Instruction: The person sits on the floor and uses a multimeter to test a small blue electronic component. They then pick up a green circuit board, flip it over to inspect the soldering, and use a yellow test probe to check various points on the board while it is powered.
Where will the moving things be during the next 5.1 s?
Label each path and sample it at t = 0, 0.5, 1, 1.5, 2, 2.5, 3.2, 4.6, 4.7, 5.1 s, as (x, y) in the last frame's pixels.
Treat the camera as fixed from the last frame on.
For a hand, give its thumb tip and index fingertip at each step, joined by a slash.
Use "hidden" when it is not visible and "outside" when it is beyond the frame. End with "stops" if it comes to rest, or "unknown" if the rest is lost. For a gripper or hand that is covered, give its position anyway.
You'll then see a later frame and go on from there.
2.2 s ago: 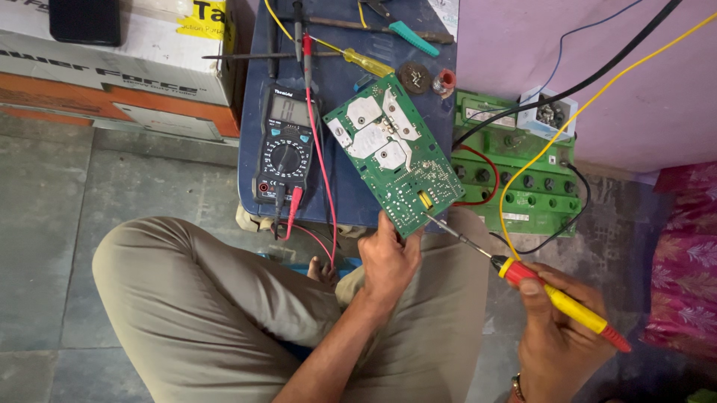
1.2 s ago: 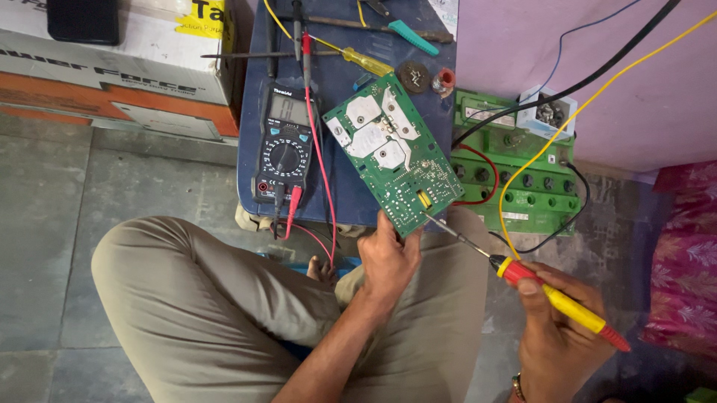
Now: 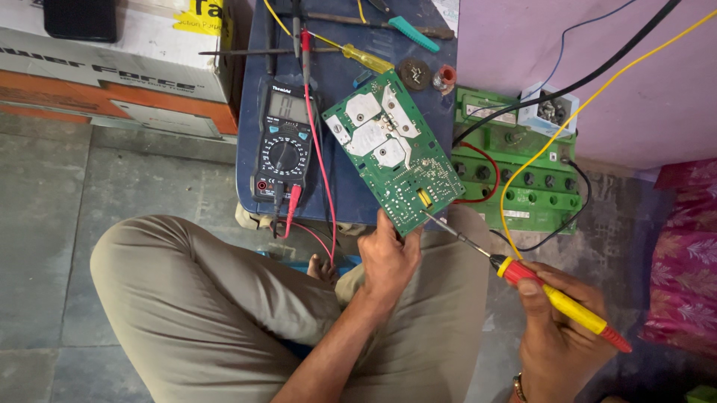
red and yellow soldering iron: (541, 287) (540, 286) (540, 285) (541, 284) (541, 283) (542, 281) (535, 288) (545, 303) (539, 303) (528, 302)
right hand: (527, 281)/(542, 281) (527, 281)/(542, 282) (526, 280)/(542, 282) (528, 279)/(543, 280) (528, 278)/(544, 278) (529, 277)/(546, 276) (519, 283)/(536, 283) (530, 299)/(549, 301) (525, 299)/(544, 300) (511, 298)/(531, 296)

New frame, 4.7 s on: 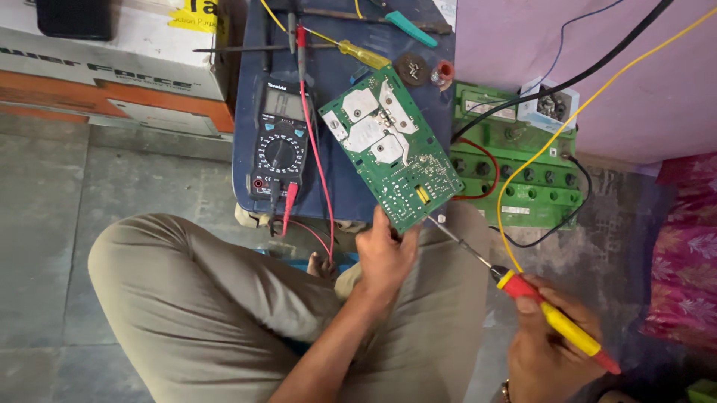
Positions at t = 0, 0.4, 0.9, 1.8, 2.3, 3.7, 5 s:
right hand: (525, 297)/(544, 298) (511, 296)/(531, 294) (508, 296)/(529, 293) (512, 295)/(530, 294) (512, 295)/(532, 294) (523, 292)/(544, 292) (511, 297)/(530, 297)

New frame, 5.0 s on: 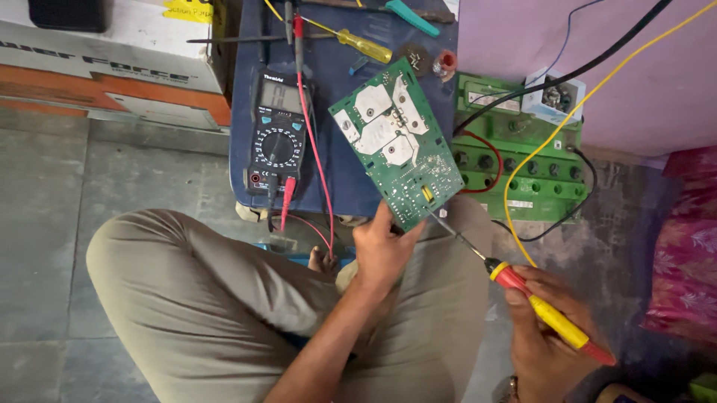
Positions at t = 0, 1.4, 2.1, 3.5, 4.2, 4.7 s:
red and yellow soldering iron: (530, 296) (532, 294) (528, 292) (527, 294) (542, 281) (526, 271)
right hand: (512, 290)/(531, 290) (514, 287)/(535, 287) (511, 284)/(531, 284) (511, 285)/(528, 285) (534, 284)/(548, 281) (518, 270)/(530, 265)

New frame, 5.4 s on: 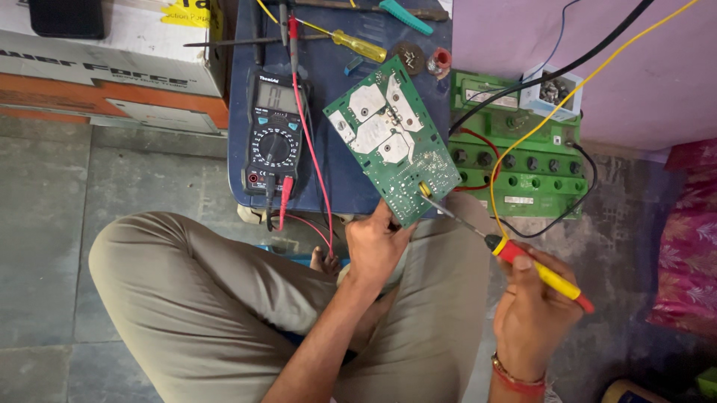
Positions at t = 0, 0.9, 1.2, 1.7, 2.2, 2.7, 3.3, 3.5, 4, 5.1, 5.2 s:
red and yellow soldering iron: (525, 261) (525, 229) (526, 228) (530, 237) (534, 244) (532, 249) (533, 249) (530, 255) (524, 266) (533, 248) (532, 247)
right hand: (524, 259)/(532, 252) (533, 228)/(531, 221) (532, 226)/(531, 220) (533, 233)/(537, 225) (526, 246)/(538, 238) (522, 257)/(535, 249) (524, 256)/(537, 249) (517, 263)/(534, 258) (507, 273)/(527, 263) (521, 254)/(535, 246) (521, 254)/(535, 247)

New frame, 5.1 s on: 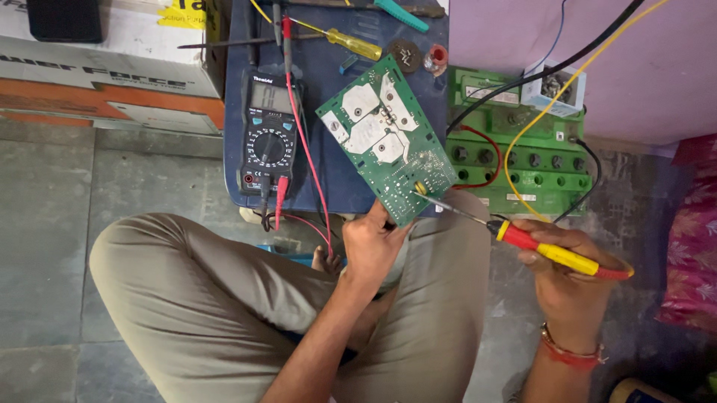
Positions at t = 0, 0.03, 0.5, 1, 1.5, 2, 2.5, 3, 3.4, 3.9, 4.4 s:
red and yellow soldering iron: (534, 244) (534, 244) (530, 253) (513, 244) (496, 235) (538, 267) (530, 281) (519, 284) (516, 287) (506, 291) (504, 289)
left hand: (413, 214)/(399, 199) (412, 214)/(398, 199) (408, 220)/(396, 204) (376, 220)/(358, 215) (388, 227)/(376, 204) (419, 221)/(403, 208) (417, 221)/(403, 205) (418, 219)/(404, 207) (418, 219)/(405, 208) (418, 217)/(404, 203) (417, 216)/(404, 201)

